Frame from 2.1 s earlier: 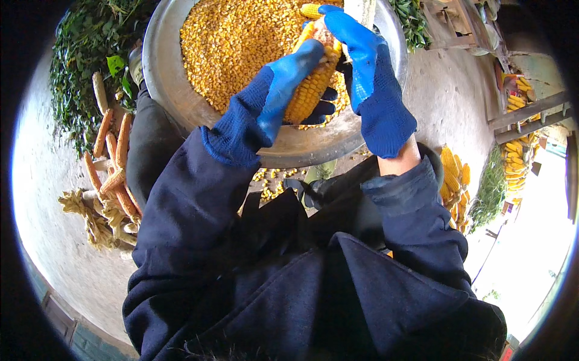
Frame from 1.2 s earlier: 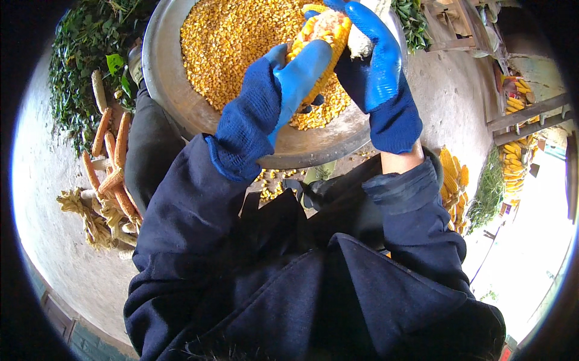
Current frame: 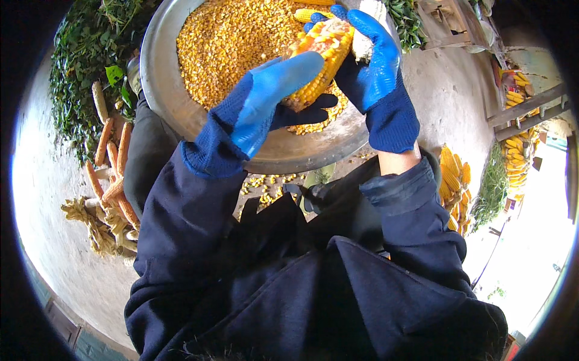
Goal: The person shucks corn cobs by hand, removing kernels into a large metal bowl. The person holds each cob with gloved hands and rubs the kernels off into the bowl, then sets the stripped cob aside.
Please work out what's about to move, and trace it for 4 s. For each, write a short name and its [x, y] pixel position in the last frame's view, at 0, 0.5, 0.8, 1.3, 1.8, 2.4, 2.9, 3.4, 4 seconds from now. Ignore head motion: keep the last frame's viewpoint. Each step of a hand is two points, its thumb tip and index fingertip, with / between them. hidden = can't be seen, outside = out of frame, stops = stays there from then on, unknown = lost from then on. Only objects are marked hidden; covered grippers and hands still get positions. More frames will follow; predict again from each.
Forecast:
partly shelled yellow corn ear: [319, 61] [298, 69] [313, 53] [306, 62] [312, 65] [315, 61] [309, 56] [311, 52] [294, 45]
bare white corn cob: [369, 25] [344, 20] [361, 27] [362, 25] [368, 22] [368, 26] [361, 20] [366, 27] [374, 25]
left hand: [303, 62]/[309, 53] [274, 37]/[305, 55] [314, 58]/[293, 60] [269, 37]/[296, 52] [294, 54]/[316, 76] [288, 55]/[313, 61] [304, 59]/[304, 73] [302, 52]/[295, 50] [227, 22]/[265, 31]
right hand: [358, 18]/[329, 9] [336, 28]/[309, 11] [345, 30]/[327, 18] [346, 27]/[328, 13] [350, 23]/[329, 8] [356, 17]/[333, 9] [345, 29]/[326, 12] [351, 26]/[335, 15] [353, 36]/[340, 20]

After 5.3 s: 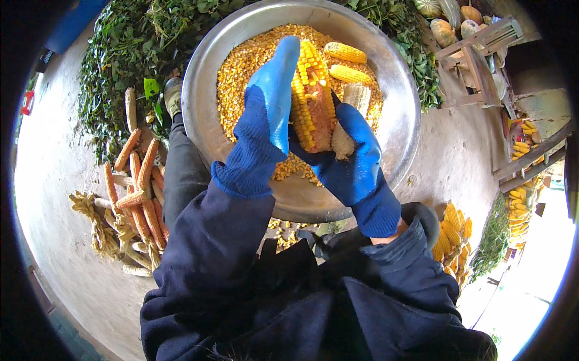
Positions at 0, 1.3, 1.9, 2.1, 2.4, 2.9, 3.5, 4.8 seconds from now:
partly shelled yellow corn ear: [312, 97] [317, 105] [315, 104] [314, 107] [316, 109] [318, 111] [319, 113] [310, 115]
bare white corn cob: [352, 116] [354, 121] [347, 127] [351, 125] [351, 125] [356, 124] [352, 126] [346, 127]
left hand: [280, 65]/[293, 48] [316, 83]/[320, 77] [314, 70]/[311, 67] [327, 82]/[319, 74] [310, 65]/[317, 67] [328, 81]/[324, 71] [320, 87]/[309, 72] [331, 82]/[313, 76]
right hand: [349, 109]/[317, 93] [328, 146]/[327, 121] [314, 139]/[326, 99] [327, 150]/[325, 122] [330, 140]/[326, 118] [334, 156]/[331, 135] [330, 157]/[328, 138] [322, 157]/[318, 130]

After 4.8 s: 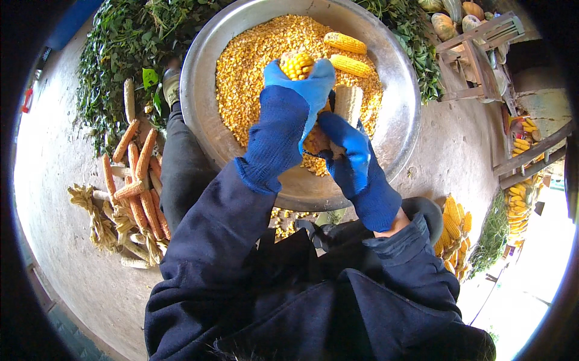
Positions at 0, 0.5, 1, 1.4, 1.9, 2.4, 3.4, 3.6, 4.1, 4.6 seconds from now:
bare white corn cob: [346, 114] [349, 111] [347, 111] [343, 113] [346, 112] [346, 111] [347, 114] [349, 114] [353, 106] [352, 103]
left hand: [330, 68]/[312, 62] [307, 52]/[305, 52] [331, 70]/[315, 60] [303, 56]/[302, 55] [295, 60]/[305, 60] [300, 53]/[309, 53] [297, 53]/[309, 54] [310, 61]/[308, 53] [303, 53]/[316, 44] [289, 56]/[297, 44]
right hand: [321, 144]/[317, 116] [319, 149]/[322, 115] [324, 148]/[318, 116] [319, 143]/[317, 114] [323, 125]/[322, 104] [321, 129]/[321, 107] [321, 142]/[322, 113] [326, 148]/[325, 121] [349, 111]/[314, 101] [344, 114]/[317, 99]

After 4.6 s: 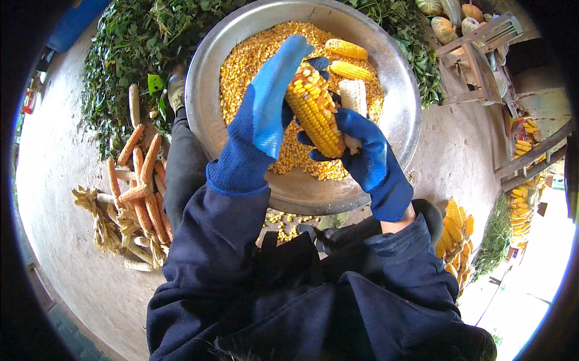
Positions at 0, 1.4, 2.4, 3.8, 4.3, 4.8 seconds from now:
partly shelled yellow corn ear: [315, 110] [315, 103] [293, 97] [291, 99] [288, 93] [285, 93]
bare white corn cob: [353, 108] [356, 106] [338, 74] [328, 88] [350, 96] [345, 99]
left hand: [292, 63]/[300, 51] [282, 53]/[307, 51] [278, 41]/[303, 38] [259, 45]/[281, 34] [240, 53]/[247, 34] [235, 48]/[247, 34]
right hand: [346, 119]/[320, 105] [348, 116]/[326, 102] [336, 76]/[316, 60] [316, 97]/[302, 81] [348, 91]/[318, 78] [340, 96]/[313, 85]

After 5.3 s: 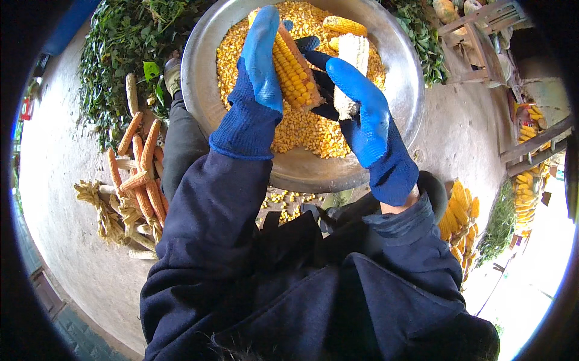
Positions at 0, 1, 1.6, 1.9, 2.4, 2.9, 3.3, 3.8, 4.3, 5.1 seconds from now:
partly shelled yellow corn ear: [289, 63] [304, 74] [312, 80] [312, 90] [340, 103] [341, 95] [348, 96] [341, 91] [341, 89] [342, 85]
bare white corn cob: [350, 72] [348, 67] [353, 65] [377, 58] [387, 61] [381, 65] [386, 69] [378, 67] [372, 70] [378, 71]
left hand: [257, 30]/[264, 19] [280, 27]/[315, 38] [282, 29]/[319, 48] [284, 40]/[325, 53] [334, 73]/[356, 95] [356, 125]/[337, 96] [364, 129]/[336, 96] [367, 126]/[347, 90] [368, 120]/[355, 87] [367, 125]/[351, 93]
right hand: [348, 92]/[324, 65] [333, 64]/[318, 52] [347, 66]/[328, 52] [360, 47]/[341, 37] [375, 61]/[356, 44] [371, 66]/[354, 48] [372, 72]/[357, 52] [368, 76]/[356, 52] [356, 76]/[350, 51] [364, 74]/[358, 53]

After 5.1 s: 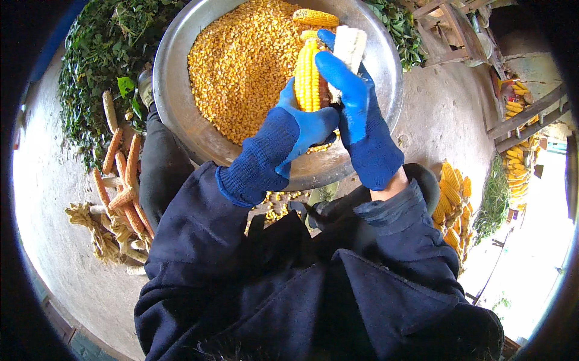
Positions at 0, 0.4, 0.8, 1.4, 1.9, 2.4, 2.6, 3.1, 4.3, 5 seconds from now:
partly shelled yellow corn ear: [309, 78] [321, 88] [318, 87] [319, 86] [318, 87] [310, 82] [304, 81] [307, 81] [257, 56] [291, 56]
bare white corn cob: [346, 59] [365, 50] [366, 54] [366, 56] [358, 56] [347, 56] [338, 60] [345, 59] [341, 64] [365, 35]
left hand: [341, 116]/[323, 85] [329, 122]/[303, 76] [316, 123]/[296, 78] [328, 121]/[302, 77] [329, 121]/[301, 78] [336, 107]/[307, 72] [336, 110]/[313, 78] [331, 116]/[304, 86] [211, 25]/[250, 14] [266, 50]/[273, 34]
right hand: [330, 63]/[323, 42] [354, 54]/[337, 32] [356, 48]/[331, 36] [347, 59]/[330, 39] [348, 58]/[329, 42] [333, 64]/[325, 44] [314, 66]/[313, 41] [336, 59]/[323, 44] [328, 76]/[313, 48] [359, 39]/[334, 25]

